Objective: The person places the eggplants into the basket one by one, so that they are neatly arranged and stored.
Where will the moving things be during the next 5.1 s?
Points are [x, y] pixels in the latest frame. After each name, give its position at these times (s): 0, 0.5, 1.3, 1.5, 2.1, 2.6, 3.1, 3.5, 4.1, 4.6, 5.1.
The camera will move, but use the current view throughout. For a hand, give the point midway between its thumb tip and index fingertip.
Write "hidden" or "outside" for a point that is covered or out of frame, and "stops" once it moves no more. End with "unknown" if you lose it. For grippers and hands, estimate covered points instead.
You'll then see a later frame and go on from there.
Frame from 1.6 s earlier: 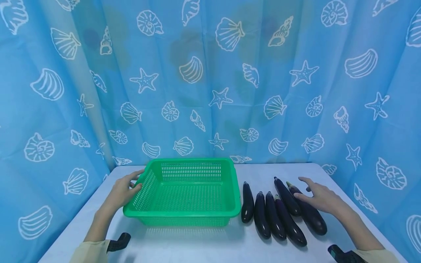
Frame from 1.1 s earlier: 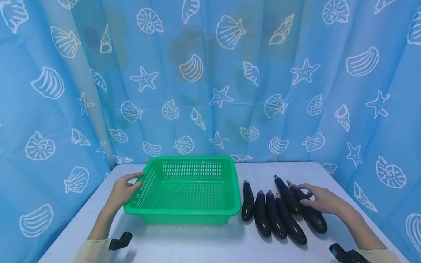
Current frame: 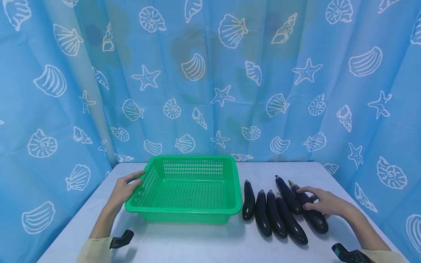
large eggplant with green stem: [310, 210] [311, 209] [307, 195] [305, 194] [294, 190] [284, 185] [273, 182] [266, 181] [257, 182] [252, 182] [246, 182]
right hand: [300, 195] [300, 194] [299, 181] [296, 180] [286, 175] [277, 171] [267, 168] [260, 168] [253, 168] [248, 168] [242, 169]

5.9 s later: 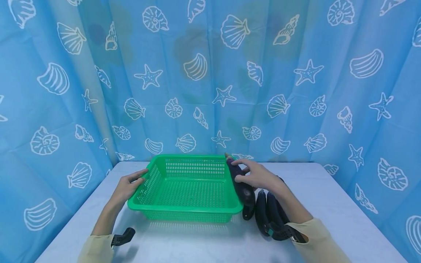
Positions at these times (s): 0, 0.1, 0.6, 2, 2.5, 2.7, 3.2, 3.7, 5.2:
large eggplant with green stem: [241, 182] [240, 182] [237, 181] [218, 185] [214, 186] [212, 186] [206, 187] [199, 189] [184, 192]
right hand: [236, 169] [235, 169] [232, 168] [214, 173] [210, 174] [208, 174] [203, 176] [196, 178] [182, 182]

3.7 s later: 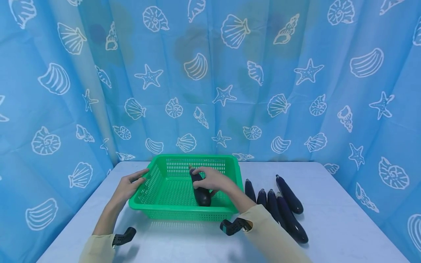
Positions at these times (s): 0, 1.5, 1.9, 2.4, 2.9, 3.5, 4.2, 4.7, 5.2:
large eggplant with green stem: [200, 188] [185, 191] [180, 193] [179, 194] [175, 196] [168, 196] [164, 193] stops
right hand: [197, 178] [182, 182] [180, 184] [179, 186] [177, 187] [173, 187] [174, 189] [180, 186] [183, 185]

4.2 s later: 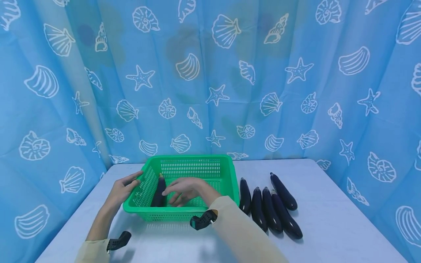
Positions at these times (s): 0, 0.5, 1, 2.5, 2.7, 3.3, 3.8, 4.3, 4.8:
right hand: [169, 190] [174, 187] [177, 186] [203, 180] [209, 179] [227, 176] [238, 173] [258, 164] [264, 166]

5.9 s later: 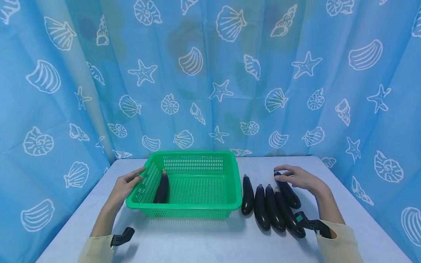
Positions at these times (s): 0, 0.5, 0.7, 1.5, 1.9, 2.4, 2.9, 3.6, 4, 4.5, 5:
slender dark purple eggplant: [287, 191] [287, 191] [287, 191] [287, 189] [288, 190] [287, 190] [288, 191] [289, 189] [288, 187] [287, 184] [286, 182]
right hand: [275, 171] [278, 177] [280, 179] [283, 183] [283, 183] [283, 183] [283, 184] [284, 182] [283, 180] [282, 178] [280, 175]

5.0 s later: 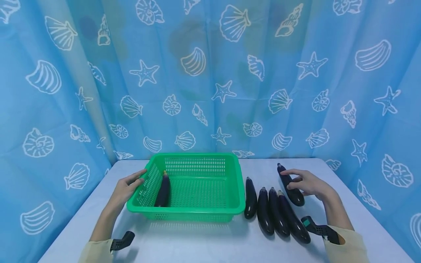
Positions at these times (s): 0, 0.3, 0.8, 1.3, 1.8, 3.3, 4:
slender dark purple eggplant: [291, 186] [289, 185] [286, 184] [284, 184] [282, 183] [273, 184] [270, 185]
right hand: [284, 178] [283, 178] [280, 177] [278, 177] [276, 176] [268, 178] [263, 179]

